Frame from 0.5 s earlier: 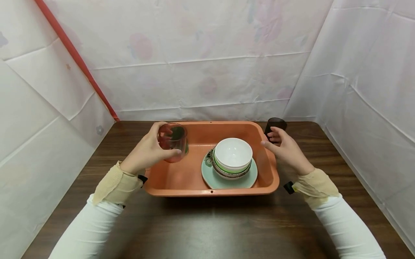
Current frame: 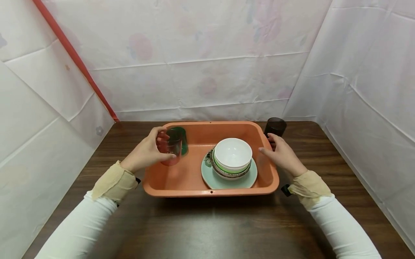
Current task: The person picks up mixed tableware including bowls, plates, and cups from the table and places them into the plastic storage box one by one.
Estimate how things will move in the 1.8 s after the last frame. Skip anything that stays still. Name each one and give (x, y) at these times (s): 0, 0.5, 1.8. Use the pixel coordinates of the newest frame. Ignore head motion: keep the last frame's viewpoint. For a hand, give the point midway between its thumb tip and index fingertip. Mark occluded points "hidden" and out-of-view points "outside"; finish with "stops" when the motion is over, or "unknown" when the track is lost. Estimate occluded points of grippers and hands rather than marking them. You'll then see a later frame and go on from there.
translucent red cup: (169, 147) (170, 149) (175, 155)
left hand: (165, 143) (165, 146) (169, 152)

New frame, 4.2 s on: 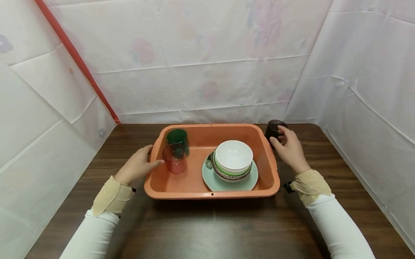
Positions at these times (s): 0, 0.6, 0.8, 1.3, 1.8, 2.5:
translucent dark gray cup: (274, 133) (274, 133) (274, 133) (277, 132) (281, 125) (274, 120)
right hand: (270, 132) (276, 122) (275, 123) (275, 126) (278, 116) (271, 110)

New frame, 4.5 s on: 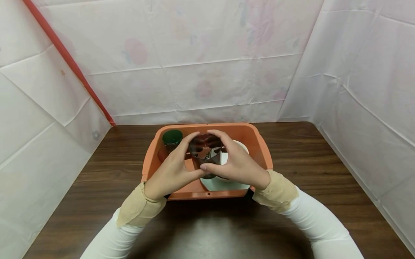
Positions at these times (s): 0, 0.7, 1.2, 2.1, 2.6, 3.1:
translucent dark gray cup: (206, 155) (188, 158) (166, 168) (168, 175) stops
left hand: (200, 152) (182, 152) (164, 164) (165, 172) (165, 177) (165, 177)
right hand: (199, 149) (229, 137) (260, 138) (255, 147) stops

